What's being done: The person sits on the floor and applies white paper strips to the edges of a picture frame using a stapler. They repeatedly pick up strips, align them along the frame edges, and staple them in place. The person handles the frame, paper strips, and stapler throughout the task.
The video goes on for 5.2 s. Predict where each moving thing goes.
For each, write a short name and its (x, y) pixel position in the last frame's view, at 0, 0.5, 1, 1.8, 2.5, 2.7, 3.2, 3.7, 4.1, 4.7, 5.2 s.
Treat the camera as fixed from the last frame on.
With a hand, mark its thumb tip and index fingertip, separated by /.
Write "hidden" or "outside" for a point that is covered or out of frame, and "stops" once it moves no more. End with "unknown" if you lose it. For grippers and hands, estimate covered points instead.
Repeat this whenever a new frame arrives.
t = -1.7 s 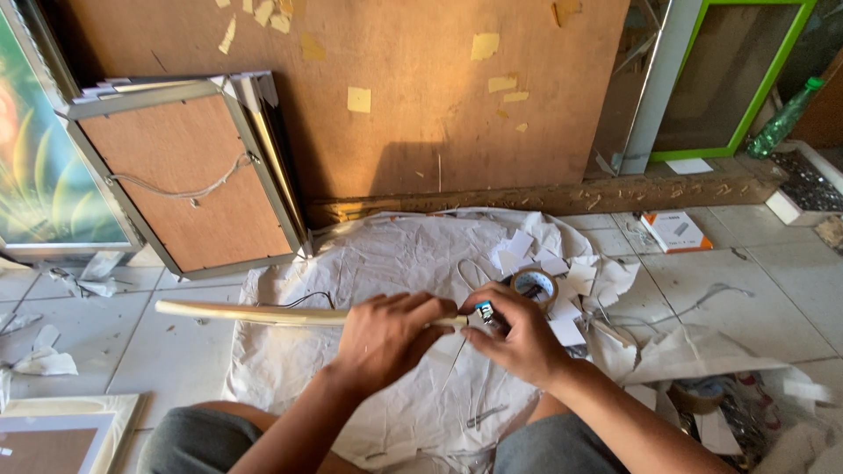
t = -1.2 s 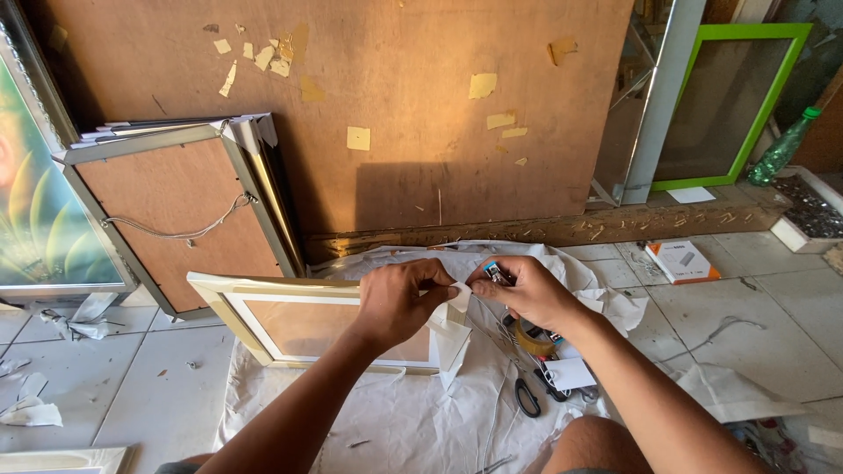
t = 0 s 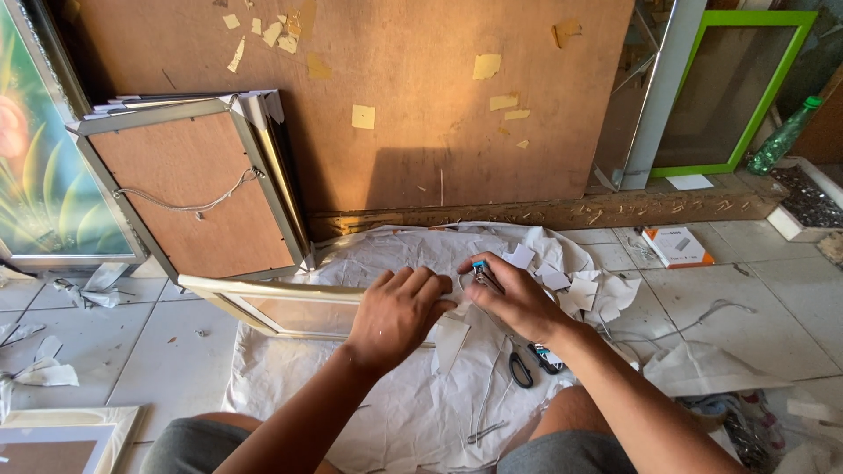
gold picture frame: (316, 311) (304, 355) (307, 356) (391, 266) (392, 262) (394, 260) (401, 246) (389, 245) (386, 246) (392, 247) (393, 244)
blue and silver stapler: (483, 274) (457, 353) (456, 370) (510, 317) (524, 221) (526, 226) (540, 247) (584, 310) (614, 285) (581, 309) (620, 264)
white paper piece: (454, 299) (455, 374) (454, 383) (523, 261) (475, 322) (477, 315) (486, 297) stops
white paper piece: hidden hidden hidden hidden hidden hidden hidden hidden hidden (568, 301) (603, 248)
left hand: (454, 302)/(445, 291) (452, 380)/(442, 356) (453, 389)/(442, 364) (278, 205)/(205, 200) (425, 212)/(426, 190) (462, 187)/(474, 187) (455, 220)/(444, 211) (488, 182)/(449, 184) (488, 187)/(449, 184) (490, 168)/(450, 186) (487, 163)/(453, 189)
right hand: (462, 285)/(458, 273) (458, 388)/(449, 350) (447, 394)/(448, 368) (539, 252)/(532, 251) (490, 225)/(505, 198) (490, 220)/(497, 217) (517, 246)/(508, 244) (563, 326)/(582, 317) (603, 259)/(593, 277) (564, 320)/(579, 314) (599, 254)/(601, 262)

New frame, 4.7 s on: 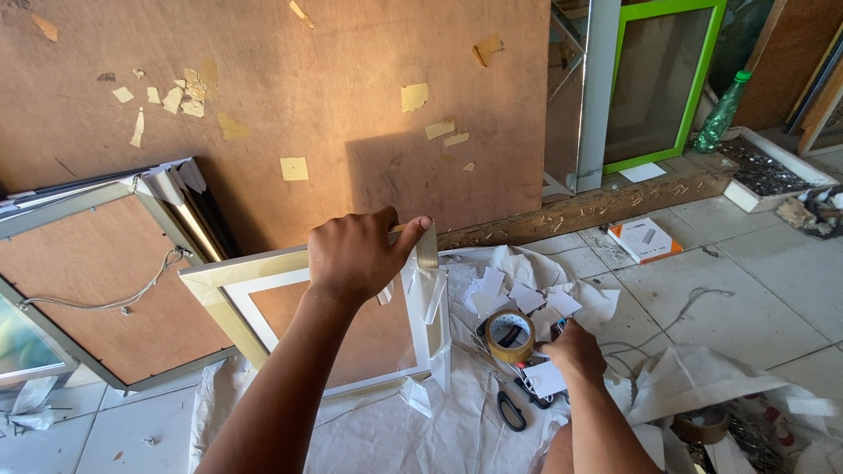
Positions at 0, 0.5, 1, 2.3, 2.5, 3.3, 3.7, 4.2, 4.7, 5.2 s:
gold picture frame: (329, 327) (329, 324) (336, 327) (331, 336) (332, 342) outside outside outside (303, 396) (325, 376)
blue and silver stapler: (560, 329) (588, 282) (470, 254) (471, 264) (486, 301) (488, 396) outside (477, 454) (498, 294) (494, 294)
white paper piece: (545, 323) (567, 268) (428, 238) (426, 246) (426, 250) (481, 427) outside outside (448, 334) (440, 300)
left hand: (423, 218)/(387, 240) (418, 215)/(389, 245) (412, 201)/(394, 249) (419, 254)/(425, 238) (420, 254)/(423, 239) (473, 439)/(469, 420) outside outside (427, 328)/(425, 339) (432, 294)/(433, 290)
right hand: (545, 345)/(559, 335) (564, 276)/(568, 283) (437, 246)/(444, 241) (445, 262)/(454, 244) (491, 247)/(471, 251) (490, 442)/(470, 385) outside/(481, 464) outside/(456, 456) (462, 307)/(451, 305) (462, 283)/(450, 282)

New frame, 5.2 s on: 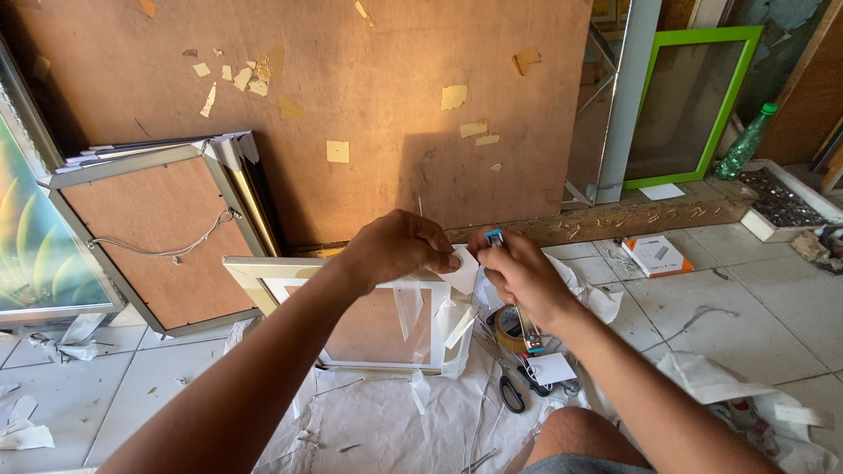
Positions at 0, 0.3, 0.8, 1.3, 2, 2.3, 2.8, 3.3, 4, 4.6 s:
gold picture frame: (356, 320) (353, 329) (311, 377) (312, 453) (313, 443) (371, 326) (367, 304) (360, 325) (379, 323) (386, 318)
blue and silver stapler: (507, 270) (485, 293) (522, 344) (460, 452) (457, 456) (523, 286) (549, 294) (512, 286) (608, 288) (582, 313)
white paper piece: (460, 270) (458, 281) (463, 375) outside (467, 472) (482, 283) hidden hidden hidden hidden
left hand: (453, 262)/(454, 260) (454, 277)/(446, 259) (464, 382)/(447, 358) outside/(446, 458) outside/(444, 445) (307, 311)/(216, 300) (391, 214)/(349, 249) (436, 266)/(441, 265) (476, 278)/(453, 277) (469, 285)/(453, 278)
right hand: (480, 257)/(469, 257) (458, 291)/(453, 263) (497, 266)/(458, 289) outside/(441, 445) outside/(442, 445) (490, 287)/(495, 273) (525, 279)/(540, 268) (480, 275)/(488, 273) (588, 282)/(597, 289) (564, 312)/(566, 315)

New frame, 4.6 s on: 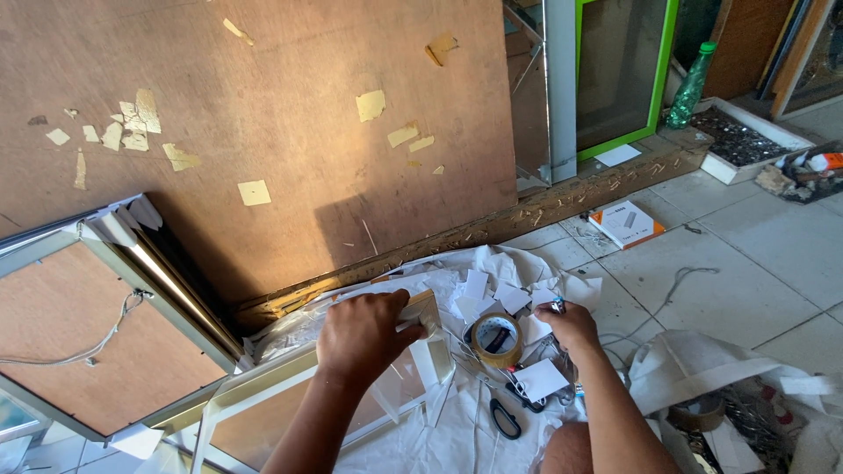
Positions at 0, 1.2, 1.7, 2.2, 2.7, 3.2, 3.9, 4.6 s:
gold picture frame: (323, 395) (311, 411) (304, 422) (303, 425) (295, 425) (285, 463) outside outside
blue and silver stapler: (557, 308) (529, 291) (467, 320) (474, 325) (448, 338) (498, 363) outside outside
white paper piece: (544, 303) (508, 259) (422, 310) (420, 304) (417, 307) (444, 354) outside outside
left hand: (416, 328)/(397, 323) (410, 341)/(388, 328) (426, 336)/(399, 316) (415, 323)/(395, 314) (423, 317)/(392, 318) (451, 368)/(435, 360) outside outside
right hand: (539, 312)/(542, 313) (506, 274)/(515, 281) (433, 321)/(439, 314) (434, 317)/(457, 305) (426, 332)/(436, 303) (469, 363)/(471, 353) outside outside

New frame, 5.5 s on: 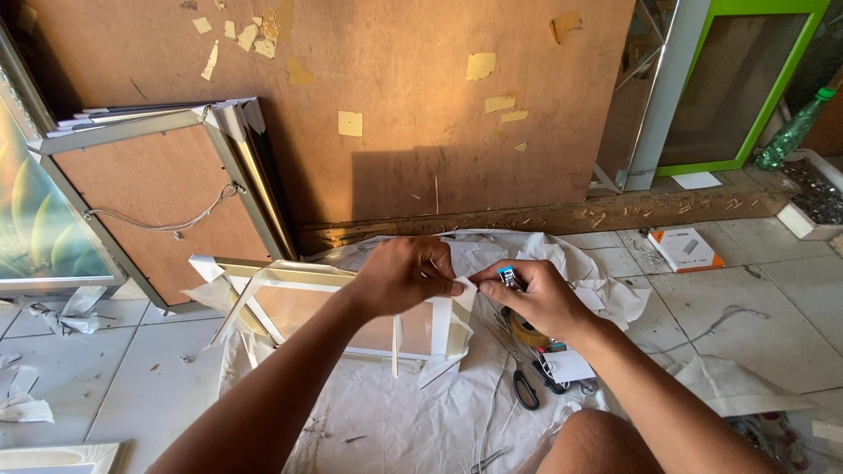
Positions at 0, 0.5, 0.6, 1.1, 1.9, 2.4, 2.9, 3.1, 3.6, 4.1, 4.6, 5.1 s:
gold picture frame: (336, 316) (346, 308) (347, 310) (318, 328) (292, 416) (300, 417) (296, 412) (296, 411) (310, 357) (331, 312) (373, 334) (393, 347)
blue and silver stapler: (508, 279) (487, 288) (485, 282) (491, 293) (456, 419) (479, 380) (449, 418) (449, 417) (481, 337) (471, 360) (492, 342) (514, 327)
white paper piece: hidden hidden hidden hidden hidden hidden hidden hidden hidden hidden (277, 429) (300, 426)
white paper piece: (465, 292) (463, 277) (462, 279) (461, 305) (453, 431) (453, 434) (453, 431) (454, 426) (452, 332) (453, 276) (456, 257) (466, 278)
clear plastic wrapping strips: hidden hidden hidden hidden hidden hidden hidden hidden hidden (356, 282) (360, 263) (361, 283)
left hand: (454, 287)/(449, 281) (464, 276)/(456, 258) (463, 275)/(456, 258) (454, 313)/(453, 304) (456, 454)/(437, 432) (455, 459)/(438, 435) (459, 454)/(438, 431) (460, 451)/(437, 427) (437, 352)/(431, 343) (218, 311)/(215, 321) (264, 340)/(285, 360) (296, 358)/(297, 369)
right hand: (480, 280)/(473, 281) (465, 282)/(462, 263) (466, 277)/(462, 262) (460, 325)/(462, 297) (451, 453)/(453, 421) (478, 392)/(486, 407) (449, 459)/(441, 412) (449, 461)/(447, 414) (456, 356)/(455, 335) (460, 313)/(451, 298) (470, 317)/(477, 332) (507, 332)/(517, 315)

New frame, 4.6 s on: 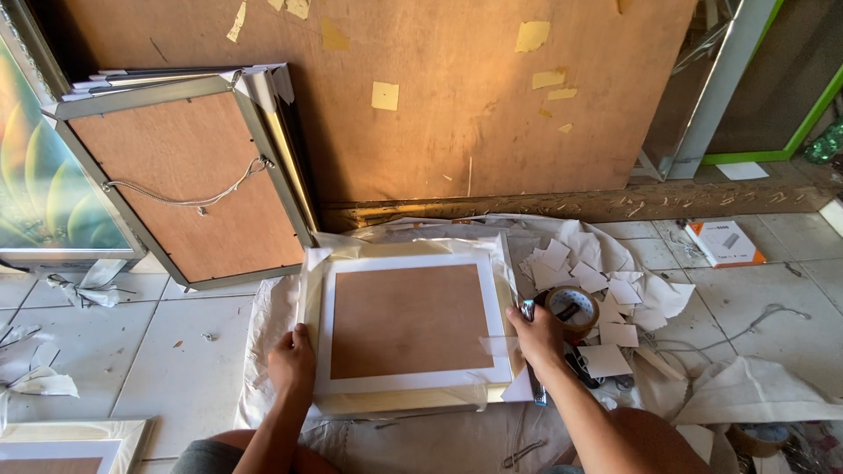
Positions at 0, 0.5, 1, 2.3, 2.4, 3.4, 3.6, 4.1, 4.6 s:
gold picture frame: (408, 323) (427, 335) stops
blue and silver stapler: (531, 336) (551, 320) (540, 325) (546, 330) stops
white paper piece: (311, 415) (330, 410) stops
white paper piece: (519, 388) (535, 390) (536, 390) hidden hidden hidden (538, 394) stops
white paper piece: (493, 245) (501, 266) stops
clear plastic wrapping strips: (395, 248) (394, 269) (402, 273) (389, 326) (393, 329) (386, 299) (360, 306) (381, 333) (438, 344)
left hand: (296, 324)/(316, 344) (328, 343)/(329, 354) (342, 345)/(341, 353) (397, 334)/(398, 343) (403, 335)/(400, 346) (395, 312)/(402, 313) (354, 305)/(367, 318) (404, 339)/(411, 367) (450, 416)/(463, 419)
right hand: (509, 308)/(515, 324) (545, 325)/(555, 308) (529, 328)/(546, 339) (496, 409)/(497, 397) (491, 401)/(494, 396) (412, 341)/(411, 345) (481, 269)/(483, 269) (407, 400)/(397, 406) (406, 392)/(408, 384)

